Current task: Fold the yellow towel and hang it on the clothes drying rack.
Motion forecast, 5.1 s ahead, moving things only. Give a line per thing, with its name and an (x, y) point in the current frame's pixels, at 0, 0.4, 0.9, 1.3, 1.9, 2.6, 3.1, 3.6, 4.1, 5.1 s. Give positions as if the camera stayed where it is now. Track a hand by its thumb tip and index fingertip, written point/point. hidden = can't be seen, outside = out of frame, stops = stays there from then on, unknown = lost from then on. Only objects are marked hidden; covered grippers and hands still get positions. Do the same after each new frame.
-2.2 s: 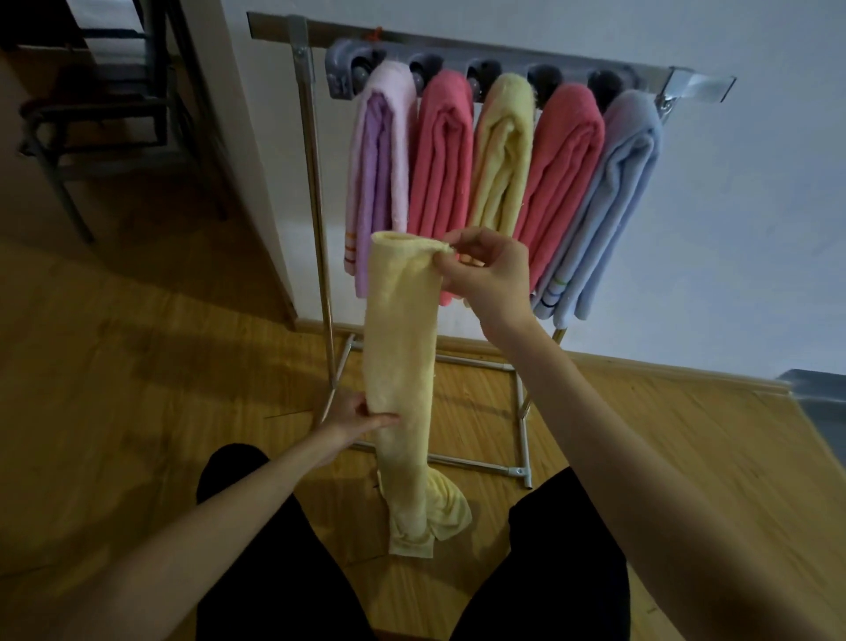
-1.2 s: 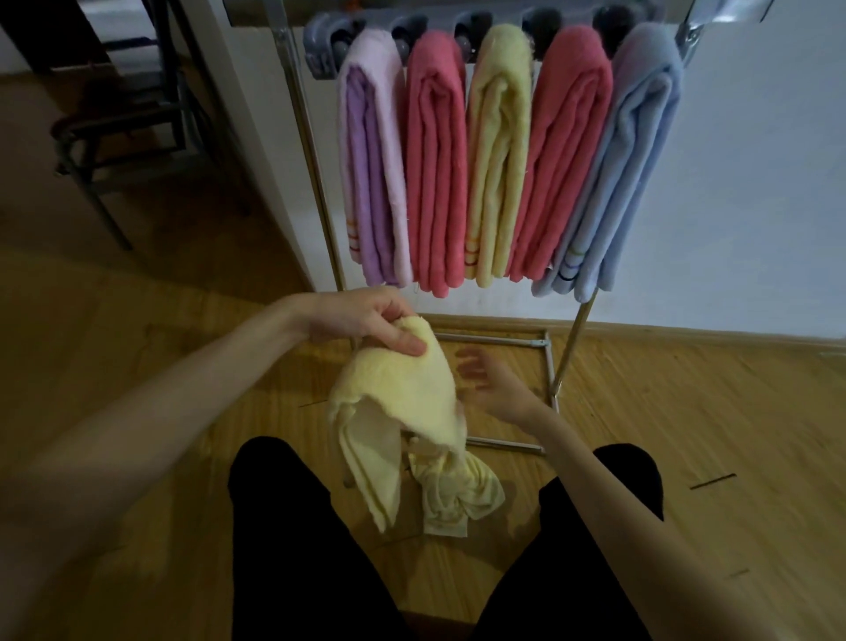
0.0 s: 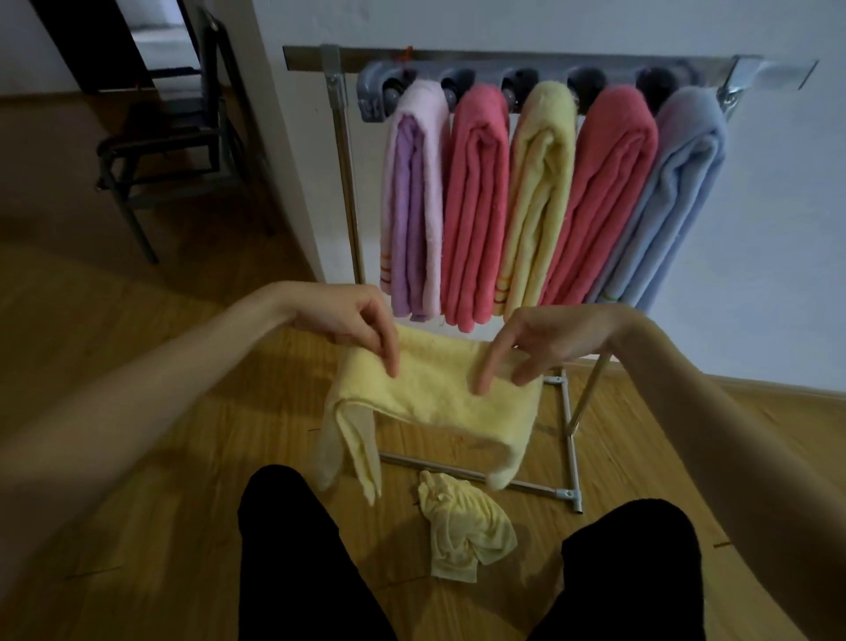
yellow towel: (434, 386) (397, 316) (299, 203) (305, 161) (311, 196) (336, 198) (340, 197) (335, 211) (367, 273) (367, 273)
yellow towel: (465, 526) (465, 526) (465, 526) (465, 526) (465, 526) (465, 526) (465, 526) (465, 526) (465, 526) (458, 501)
left hand: (391, 356)/(405, 371) (357, 283)/(377, 251) (283, 131)/(298, 97) (303, 81)/(328, 53) (329, 152)/(349, 126) (366, 274)/(356, 249) (352, 272)/(342, 269) (334, 286)/(326, 273) (379, 379)/(374, 359) (445, 538)/(449, 512)
right hand: (518, 384)/(476, 386) (429, 303)/(417, 279) (374, 167)/(354, 127) (369, 138)/(375, 80) (387, 191)/(371, 138) (378, 233)/(394, 232) (378, 266)/(392, 262) (381, 278)/(395, 258) (427, 379)/(428, 360) (473, 539)/(465, 510)

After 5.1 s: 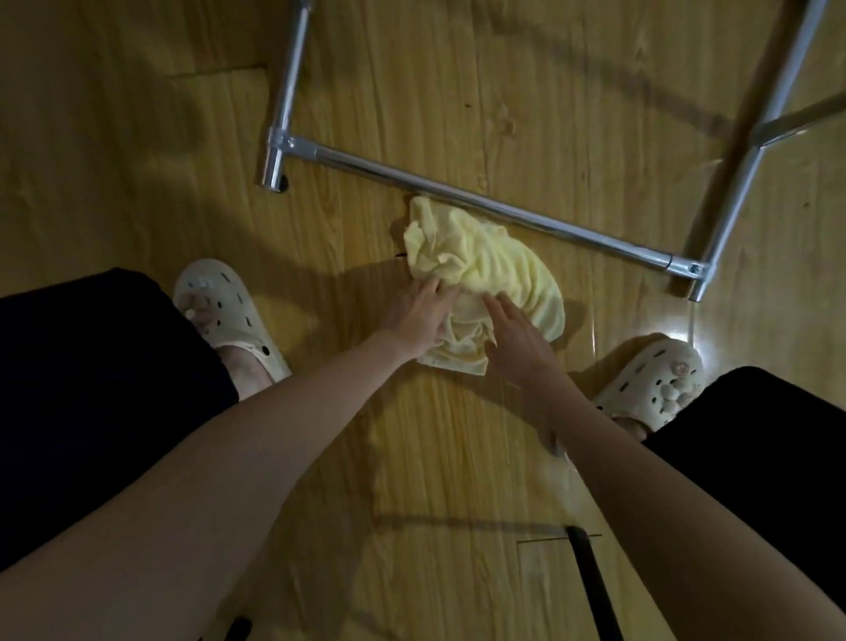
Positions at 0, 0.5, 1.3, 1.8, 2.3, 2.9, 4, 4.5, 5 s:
left hand: (445, 329)/(457, 287) (425, 300)/(421, 309) unknown
right hand: (492, 339)/(488, 288) (493, 331)/(492, 322) (515, 604)/(570, 463) unknown

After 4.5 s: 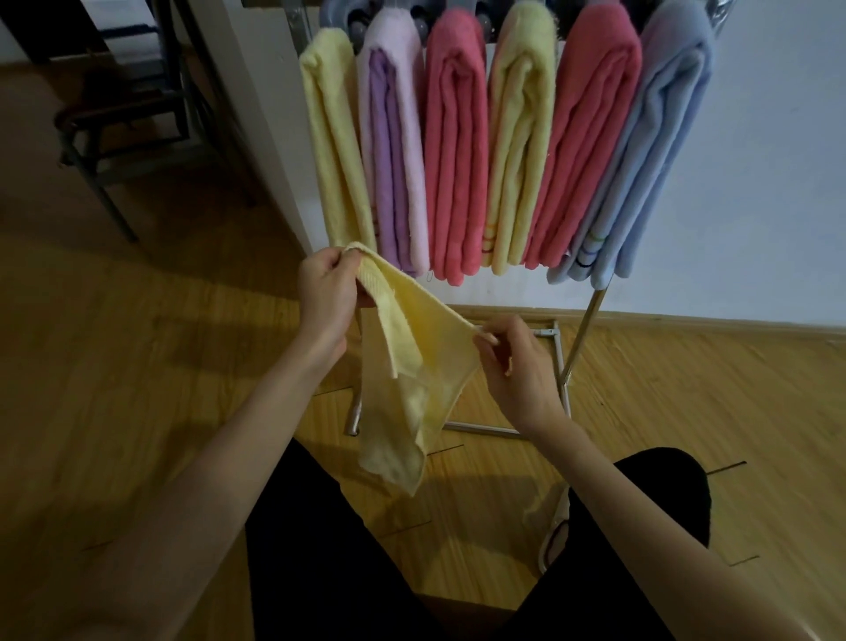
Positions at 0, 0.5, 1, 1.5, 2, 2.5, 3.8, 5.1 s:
yellow towel: (410, 363) (428, 369) (430, 368) (436, 395) (466, 371) (468, 384) (462, 371) (450, 357)
left hand: (355, 250)/(371, 268) (383, 247)/(403, 260) (387, 252)/(403, 269) (371, 294)/(374, 288) (418, 298)/(458, 280) (434, 349)/(473, 337) (486, 278)/(465, 280) (444, 390)/(436, 373)
right hand: (481, 337)/(483, 335) (440, 391)/(434, 368) (478, 342)/(465, 355) (481, 321)/(479, 320) (540, 281)/(543, 276) (521, 283)/(516, 274) (501, 270)/(496, 261) (481, 249)/(472, 239)

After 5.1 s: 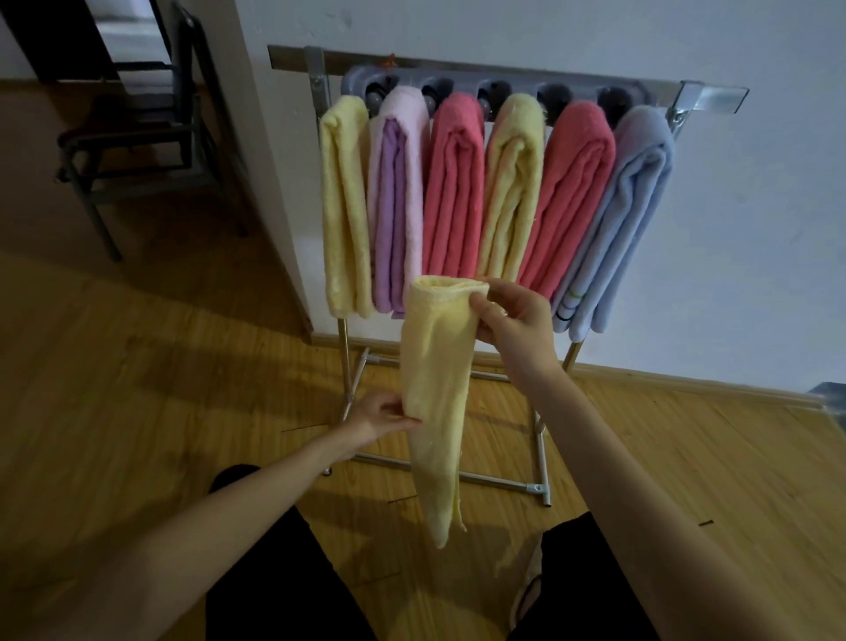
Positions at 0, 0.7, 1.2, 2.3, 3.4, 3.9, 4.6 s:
yellow towel: (438, 397) (412, 409) (423, 389) (402, 333) (353, 153) (357, 165) (358, 201)
left hand: (429, 429)/(421, 412) (420, 374)/(419, 375) (462, 355)/(461, 361) (366, 307)/(377, 317) (273, 84)/(307, 42) (285, 93)/(320, 72) (315, 207)/(325, 185)
right hand: (474, 297)/(466, 288) (516, 394)/(523, 393) (450, 418)/(437, 351) (454, 316)/(421, 320) (363, 89)/(344, 43) (350, 129)/(348, 117) (374, 176)/(362, 151)

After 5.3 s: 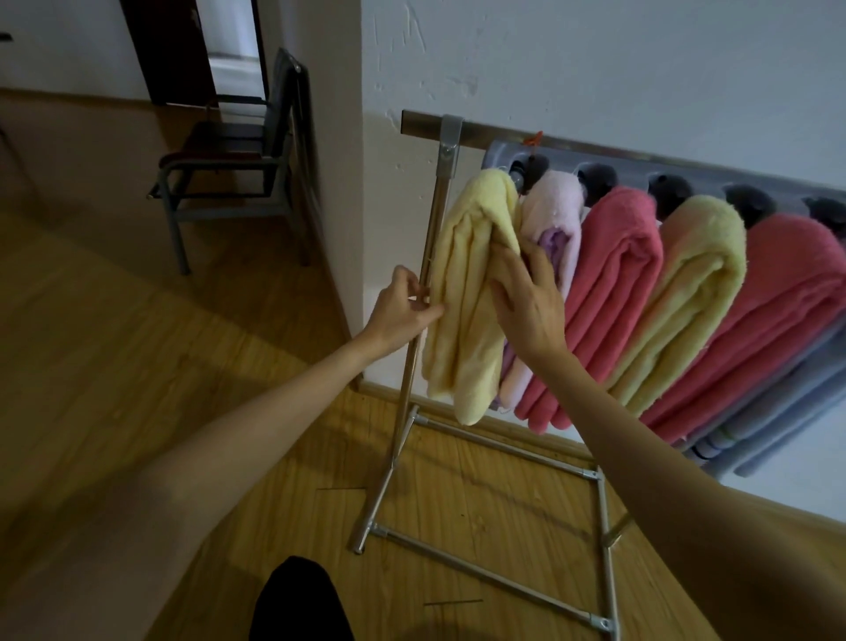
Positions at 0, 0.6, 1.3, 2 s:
yellow towel: (481, 291) (482, 290) (447, 270) (475, 279)
left hand: (445, 307)/(423, 292) (464, 310)/(452, 298) (401, 273)/(392, 274) (438, 313)/(430, 307)
right hand: (501, 279)/(501, 244) (491, 311)/(505, 321) (439, 309)/(456, 297) (479, 332)/(490, 308)

